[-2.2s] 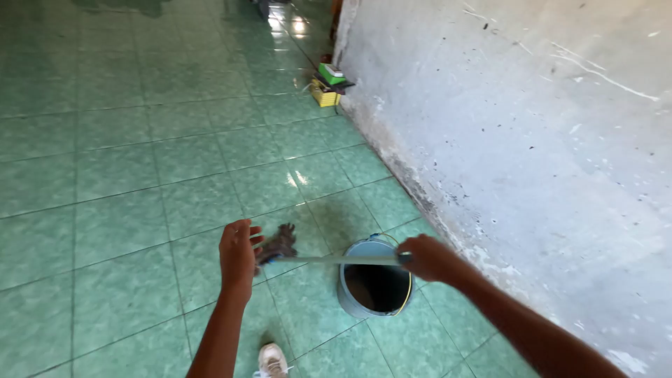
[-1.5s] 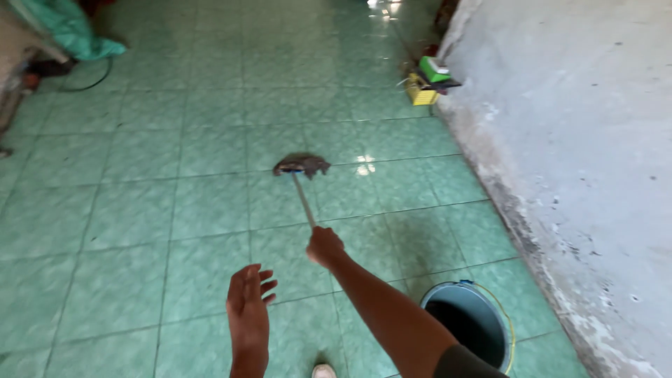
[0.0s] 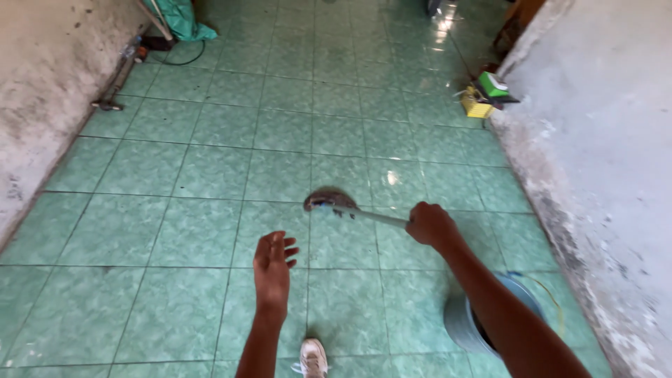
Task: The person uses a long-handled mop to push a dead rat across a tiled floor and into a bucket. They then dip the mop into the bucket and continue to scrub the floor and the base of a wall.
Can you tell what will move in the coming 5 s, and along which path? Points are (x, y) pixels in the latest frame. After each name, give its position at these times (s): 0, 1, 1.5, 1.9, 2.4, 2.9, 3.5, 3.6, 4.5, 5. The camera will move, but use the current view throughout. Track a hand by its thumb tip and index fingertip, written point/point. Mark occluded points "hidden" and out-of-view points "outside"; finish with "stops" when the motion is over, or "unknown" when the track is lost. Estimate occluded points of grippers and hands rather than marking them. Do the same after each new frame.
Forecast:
long-handled string mop: (359, 213) (309, 263) outside (308, 275) (297, 190) (282, 272) (275, 354) (274, 328) (254, 200) (227, 330)
left hand: (277, 237)/(285, 234) (239, 283)/(249, 281) (223, 354)/(238, 346) (226, 289)/(240, 284) (173, 246)/(189, 244) (156, 288)/(175, 280) (132, 312)/(151, 307) (132, 306)/(150, 299) (106, 258)/(124, 255) (78, 277)/(101, 273)
right hand: (411, 227)/(415, 224) (340, 318)/(343, 311) outside (357, 329)/(358, 329) (311, 238)/(317, 231) (309, 352)/(312, 336) outside outside (265, 273)/(275, 260) outside

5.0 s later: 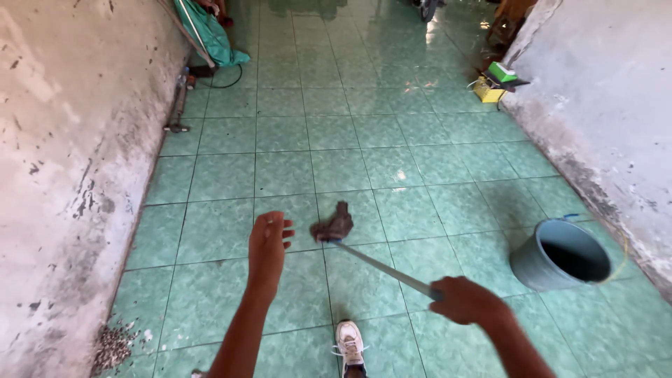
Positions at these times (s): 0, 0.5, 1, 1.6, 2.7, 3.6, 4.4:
long-handled string mop: (368, 259) (343, 257) (315, 170) (308, 211) (308, 218) (264, 192) (274, 281)
left hand: (279, 216)/(284, 217) (263, 225)/(270, 227) (240, 220)/(244, 220) (279, 224)/(283, 219) (219, 209)/(234, 210) (187, 226)/(200, 221) (160, 253)/(177, 246)
right hand: (435, 308)/(438, 301) (405, 299)/(406, 296) (347, 201)/(351, 199) (334, 267)/(339, 260) (360, 233)/(364, 231) (291, 238)/(293, 228) (345, 298)/(350, 291)

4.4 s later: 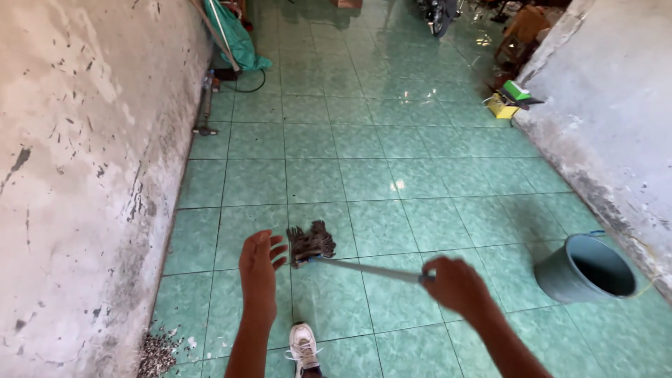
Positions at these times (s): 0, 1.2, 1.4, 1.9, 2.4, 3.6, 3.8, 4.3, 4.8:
long-handled string mop: (352, 267) (292, 178) (292, 201) (300, 312) (281, 245) (275, 298) (271, 327) (260, 260) (228, 174)
left hand: (264, 237)/(273, 232) (238, 217)/(243, 216) (238, 234)/(243, 233) (218, 294)/(227, 288) (208, 271)/(217, 266) (165, 299)/(175, 292) (170, 301)/(180, 294) (164, 280)/(174, 274) (109, 238)/(119, 235)
right hand: (423, 281)/(425, 276) (313, 219)/(317, 214) (322, 247)/(325, 240) (380, 345)/(374, 328) (331, 274)/(332, 271) (346, 336)/(342, 319) (351, 352)/(356, 341) (322, 282)/(328, 277) (263, 200)/(270, 204)

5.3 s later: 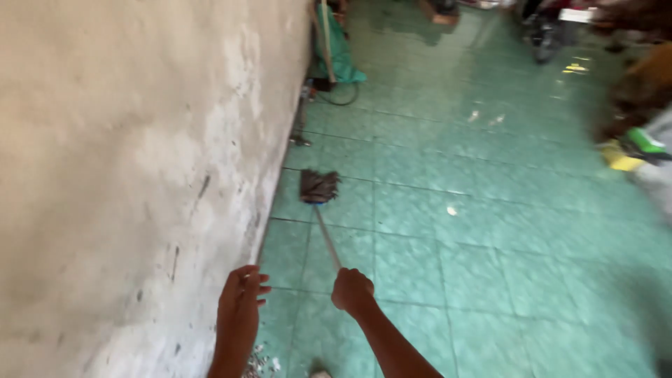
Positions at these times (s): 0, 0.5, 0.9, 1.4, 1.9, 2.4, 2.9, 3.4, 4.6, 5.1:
long-handled string mop: (322, 226) (350, 370) (320, 319) (304, 205) (295, 252) (260, 322) (287, 269) (296, 190) (257, 350) (293, 223)
left hand: (255, 276)/(259, 270) (225, 337)/(236, 327) (251, 313)/(259, 306) (234, 280)/(240, 275) (234, 285)/(241, 280) (191, 368)/(204, 356) (206, 336)/(213, 327) (217, 297)/(221, 290) outside/(202, 372) (200, 351)/(214, 343)
right hand: (342, 294)/(347, 283) outside outside/(396, 376) (347, 207)/(355, 206) (322, 314)/(324, 319) outside (295, 349)/(297, 362) (308, 240)/(308, 243) outside (314, 251)/(314, 255)

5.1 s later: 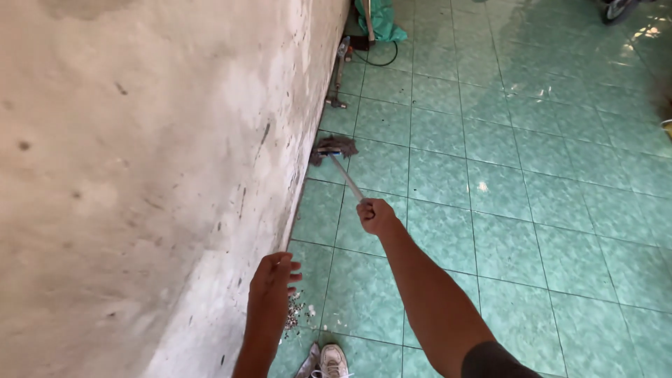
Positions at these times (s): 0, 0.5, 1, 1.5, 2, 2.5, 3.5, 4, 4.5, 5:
long-handled string mop: (343, 174) (333, 237) (329, 291) (382, 190) (397, 211) (429, 339) (403, 180) (459, 290) (483, 331) (456, 189)
left hand: (285, 260)/(292, 257) (264, 281)/(272, 274) (267, 303)/(275, 296) (318, 278)/(324, 273) (335, 285)/(340, 281) (364, 321)/(367, 316) (351, 314)/(350, 305) (407, 326)/(409, 318) (429, 340)/(431, 331) (417, 284)/(415, 277)
right hand: (361, 202)/(361, 205) (307, 285)/(304, 293) (280, 339)/(271, 339) (382, 223)/(380, 227) (406, 285)/(414, 277) outside (434, 233)/(435, 229) (519, 365)/(511, 351) outside (483, 242)/(483, 237)

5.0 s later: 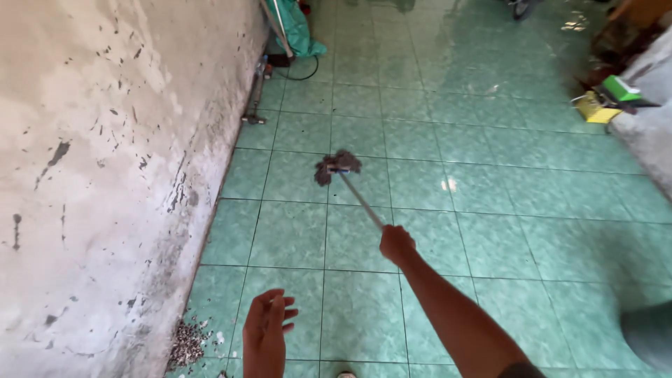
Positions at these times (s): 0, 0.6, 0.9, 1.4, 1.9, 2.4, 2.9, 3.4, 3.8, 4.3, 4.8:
long-handled string mop: (354, 191) (384, 243) (438, 358) (422, 305) (427, 193) (445, 249) (475, 353) (455, 248) (460, 199) (494, 285) outside
left hand: (277, 300)/(282, 293) (317, 289)/(323, 283) (360, 330)/(367, 321) (371, 322)/(376, 316) (359, 299)/(359, 293) (396, 292)/(398, 288) (423, 330)/(426, 324) (390, 294)/(389, 291) (380, 283)/(379, 281) (459, 297)/(459, 294) (490, 330)/(488, 322)
right hand: (385, 242)/(387, 236) (426, 305)/(428, 302) outside outside (454, 241)/(454, 235) (504, 337)/(497, 307) outside (461, 281)/(460, 288) (480, 237)/(480, 239) (492, 343)/(491, 341) outside

